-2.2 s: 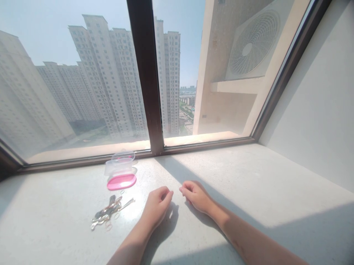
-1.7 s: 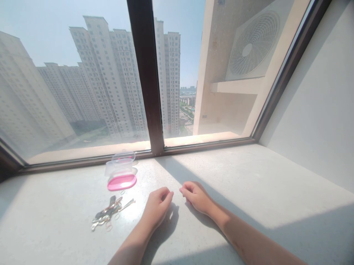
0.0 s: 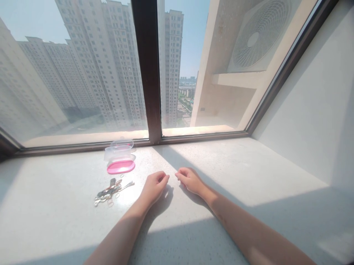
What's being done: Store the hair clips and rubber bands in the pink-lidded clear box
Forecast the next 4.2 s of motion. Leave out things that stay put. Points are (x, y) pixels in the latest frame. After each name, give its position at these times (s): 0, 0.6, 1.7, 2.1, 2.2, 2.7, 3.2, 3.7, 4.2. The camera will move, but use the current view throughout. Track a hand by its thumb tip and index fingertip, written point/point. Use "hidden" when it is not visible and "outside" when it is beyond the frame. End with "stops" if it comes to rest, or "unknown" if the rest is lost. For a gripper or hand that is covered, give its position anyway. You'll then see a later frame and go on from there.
bunch of hair clips and rubber bands: (112, 191) (112, 191) (112, 191) (112, 191) (112, 191) (112, 191) (112, 191) (117, 186) (127, 192)
left hand: (168, 176)/(166, 185) (168, 175)/(164, 186) (168, 176)/(165, 185) (168, 177)/(165, 186) (167, 177)/(164, 187) (166, 176)/(164, 186) (142, 177)/(142, 179) (114, 177)/(116, 178) (131, 177)/(134, 177)

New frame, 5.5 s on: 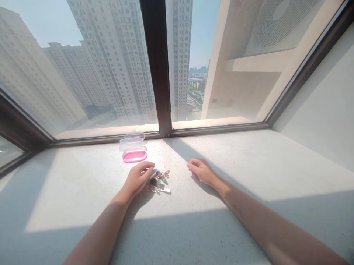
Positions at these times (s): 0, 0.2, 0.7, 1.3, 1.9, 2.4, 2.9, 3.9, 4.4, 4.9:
pink oval lid: (135, 156) (135, 156) (135, 156) (135, 156) (134, 161) (124, 176) (126, 200) (130, 192) stops
left hand: (151, 167)/(154, 166) (147, 169)/(150, 166) (152, 171)/(155, 171) (147, 163)/(150, 162) (142, 164)/(143, 166) (140, 168)/(141, 172) (138, 177)/(136, 182) (138, 166)/(134, 173) (141, 168)/(136, 175) (141, 167)/(136, 174)
right hand: (187, 165)/(192, 171) (187, 165)/(192, 171) (187, 165)/(192, 172) (185, 164)/(186, 168) (157, 147)/(155, 144) (160, 145)/(158, 145) (166, 180)/(164, 182) (180, 168)/(180, 170) stops

